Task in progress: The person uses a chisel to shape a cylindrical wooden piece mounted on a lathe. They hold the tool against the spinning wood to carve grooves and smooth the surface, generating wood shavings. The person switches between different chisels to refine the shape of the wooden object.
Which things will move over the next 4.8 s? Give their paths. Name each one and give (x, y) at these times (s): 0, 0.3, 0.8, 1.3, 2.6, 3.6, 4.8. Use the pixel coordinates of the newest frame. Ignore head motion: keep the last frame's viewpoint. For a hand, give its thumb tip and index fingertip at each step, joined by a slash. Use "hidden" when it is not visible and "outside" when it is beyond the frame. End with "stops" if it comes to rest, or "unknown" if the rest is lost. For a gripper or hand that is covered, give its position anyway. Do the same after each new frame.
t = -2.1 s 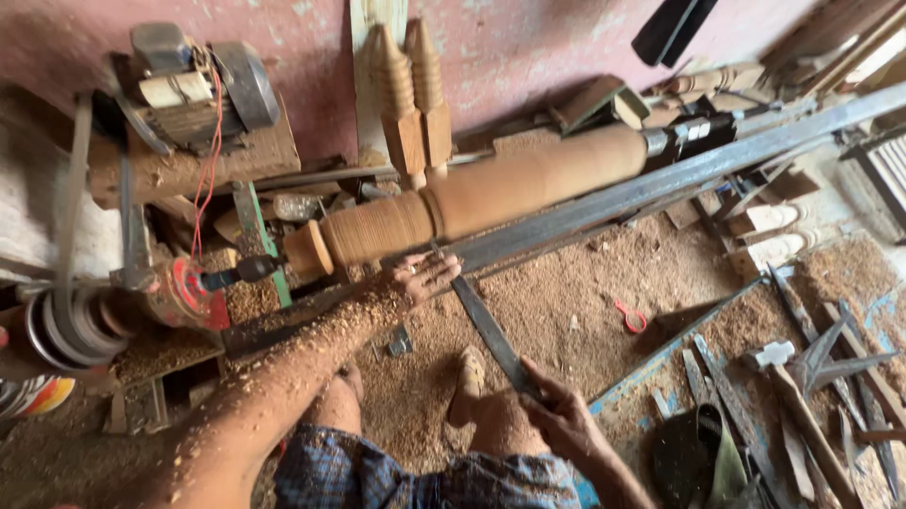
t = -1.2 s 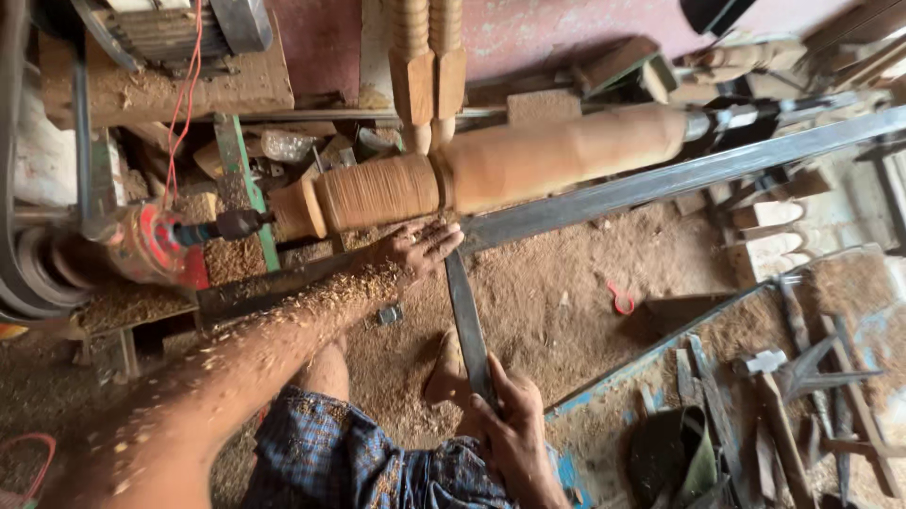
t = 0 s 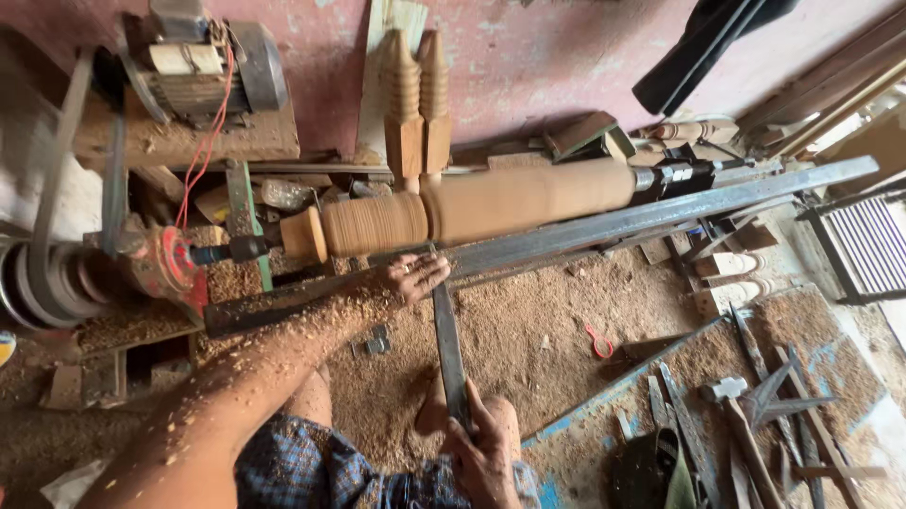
long flat steel chisel: (449, 345) (451, 337) (446, 332) (469, 332) (474, 337) (469, 333) (483, 326)
right hand: (451, 421)/(468, 380) (449, 418)/(465, 379) (440, 411)/(462, 370) (495, 416)/(500, 376) (503, 410)/(499, 383) (487, 405)/(492, 365) (510, 402)/(512, 357)

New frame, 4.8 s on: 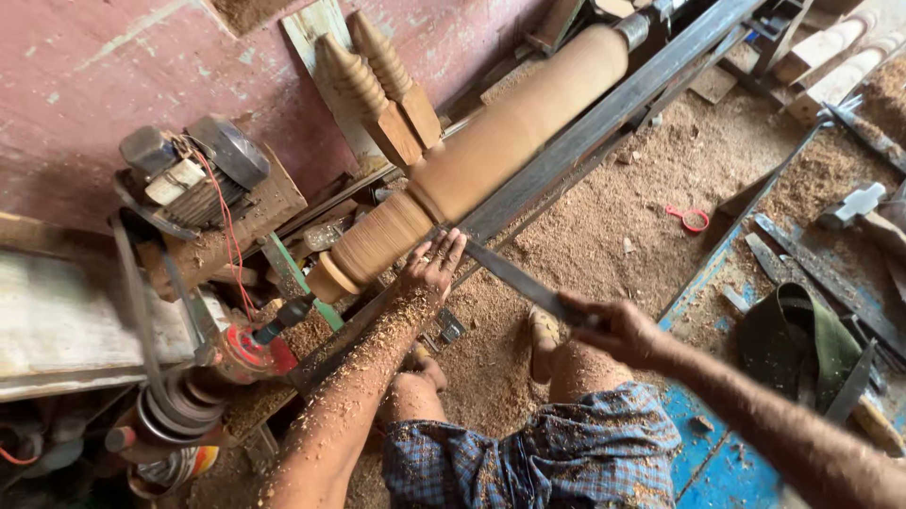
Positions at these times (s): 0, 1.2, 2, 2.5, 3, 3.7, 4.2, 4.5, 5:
long flat steel chisel: (518, 280) (509, 275) (516, 297) (514, 307) (523, 283) (520, 294) (530, 291) (521, 302) (520, 295)
left hand: (454, 256)/(459, 235) (454, 236)/(453, 224) (462, 267)/(466, 236) (460, 257)/(475, 234) (442, 247)/(461, 226) (475, 245)/(484, 228) (485, 247)/(485, 236) (437, 248)/(469, 228) (420, 269)/(454, 237)
right hand: (574, 339)/(559, 295) (554, 340)/(548, 305) (561, 363)/(556, 322) (539, 375)/(548, 330) (572, 350)/(566, 308) (554, 371)/(555, 327) (575, 364)/(571, 321) (556, 376)/(557, 333) (567, 365)/(565, 322)

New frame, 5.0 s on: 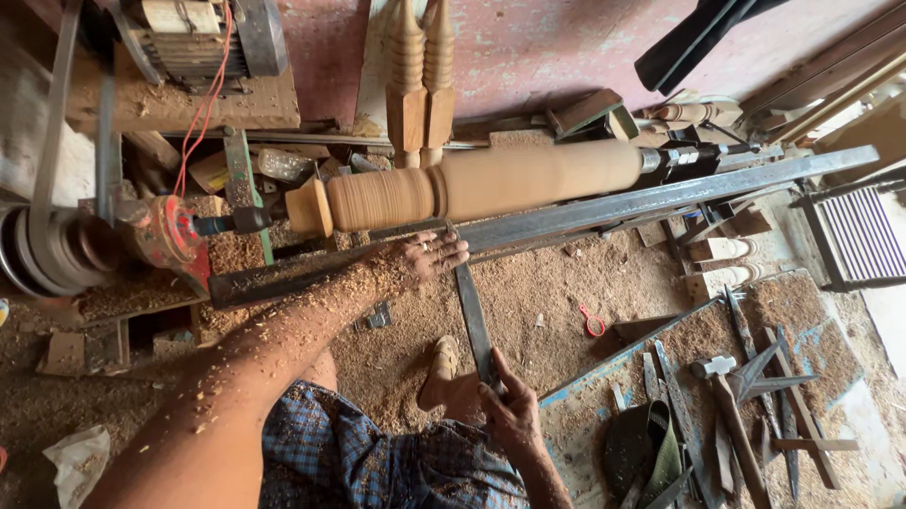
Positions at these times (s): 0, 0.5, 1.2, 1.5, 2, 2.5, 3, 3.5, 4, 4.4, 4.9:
long flat steel chisel: (473, 311) (454, 320) (456, 324) (439, 318) (442, 319) (439, 305) (443, 303) (393, 326) (388, 331) (380, 337) (410, 317)
left hand: (399, 244)/(444, 233) (408, 256)/(436, 248) (385, 248)/(417, 242) (403, 279)/(423, 251) (418, 270)/(446, 259) (408, 261)/(436, 237) (425, 247)/(444, 223) (334, 291)/(370, 269) (352, 285)/(378, 265) (356, 280)/(380, 259) (359, 273)/(382, 252)
right hand: (481, 390)/(493, 354) (466, 398)/(478, 357) (472, 393)/(481, 352) (444, 397)/(459, 362) (446, 400)/(462, 361) (438, 385)/(455, 348) (445, 377)/(461, 340) (416, 415)/(430, 365) (397, 416)/(414, 371) (375, 419)/(399, 373) (432, 396)/(439, 352)

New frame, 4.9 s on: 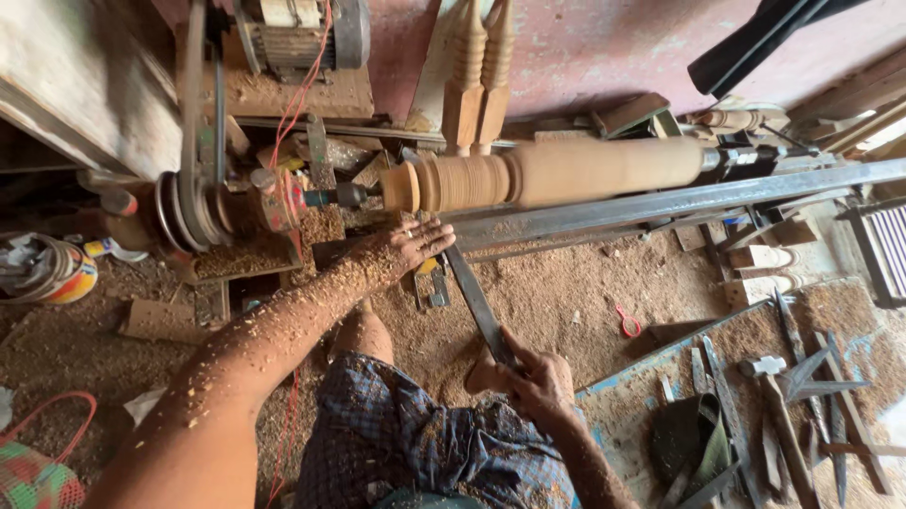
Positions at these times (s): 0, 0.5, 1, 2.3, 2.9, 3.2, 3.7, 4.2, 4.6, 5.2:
long flat steel chisel: (474, 297) (447, 308) (447, 311) (455, 320) (450, 315) (450, 322) (469, 313) (436, 319) (474, 308) (467, 312)
left hand: (425, 256)/(449, 236) (417, 255)/(449, 238) (422, 252)/(451, 240) (425, 268)/(451, 250) (428, 266)/(449, 244) (425, 271)/(449, 248) (413, 261)/(449, 245) (425, 260)/(445, 242) (427, 273)/(452, 243) (427, 286)/(447, 243)
right hand: (497, 369)/(502, 331) (448, 384)/(466, 346) (441, 388)/(465, 351) (460, 394)/(475, 357) (451, 390)/(466, 355) (451, 395)/(466, 359) (484, 385)/(488, 350) (429, 394)/(448, 358) (500, 379)/(496, 344) (485, 383)/(486, 350)

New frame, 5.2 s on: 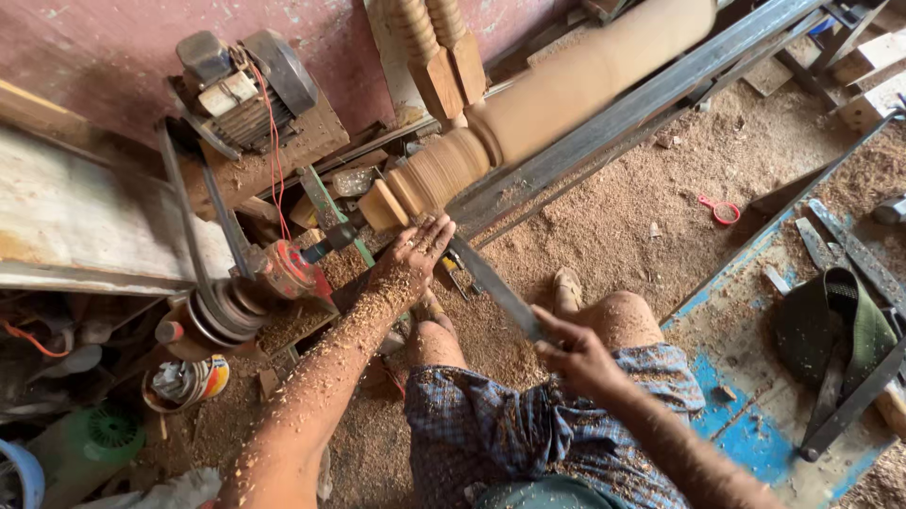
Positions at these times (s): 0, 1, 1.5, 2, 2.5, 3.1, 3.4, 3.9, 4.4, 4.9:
long flat steel chisel: (497, 286) (504, 277) (472, 299) (502, 280) (494, 274) (519, 263) (495, 289) (502, 277) (489, 286) (510, 279)
left hand: (449, 275)/(450, 226) (426, 255)/(447, 223) (439, 252)/(452, 221) (430, 204)/(458, 194) (401, 219)/(427, 201) (409, 211)/(457, 206) (403, 214)/(452, 196) (373, 270)/(409, 233) (463, 231)/(479, 206) (401, 244)/(421, 218)
right hand: (540, 351)/(532, 315) (560, 334)/(543, 302) (495, 375)/(504, 335) (526, 363)/(530, 319) (538, 346)/(531, 310) (574, 328)/(561, 302) (526, 359)/(525, 325) (566, 326)/(557, 291) (502, 367)/(508, 328) (569, 331)/(561, 302)

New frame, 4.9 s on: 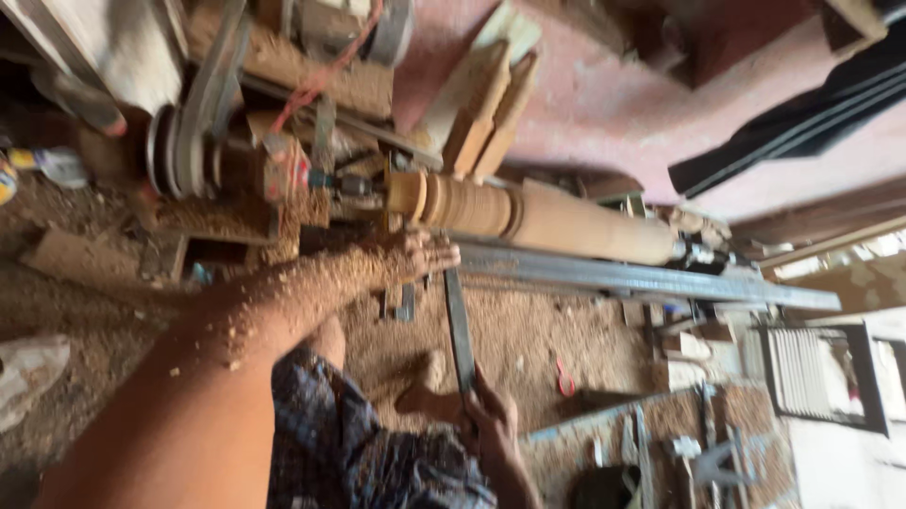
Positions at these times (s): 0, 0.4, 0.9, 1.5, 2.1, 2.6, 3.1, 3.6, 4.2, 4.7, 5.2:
long flat steel chisel: (459, 325) (426, 318) (448, 323) (443, 314) (432, 319) (479, 325) (425, 317) (450, 321) (440, 319) (439, 318) (473, 314)
left hand: (400, 234)/(432, 229) (417, 215)/(455, 226) (419, 220)/(448, 231) (396, 243)/(453, 231) (420, 282)/(449, 259) (426, 248)/(458, 242) (421, 269)/(446, 248) (421, 273)/(447, 251) (421, 270)/(449, 243) (416, 271)/(446, 245) (413, 261)/(454, 241)
right hand: (470, 397)/(474, 371) (400, 389)/(425, 360) (444, 401)/(454, 369) (421, 392)/(438, 362) (416, 398)/(436, 366) (493, 393)/(490, 361) (405, 391)/(427, 362) (459, 397)/(460, 365) (442, 398)/(450, 366) (437, 394)/(446, 360) (493, 383)/(489, 350)

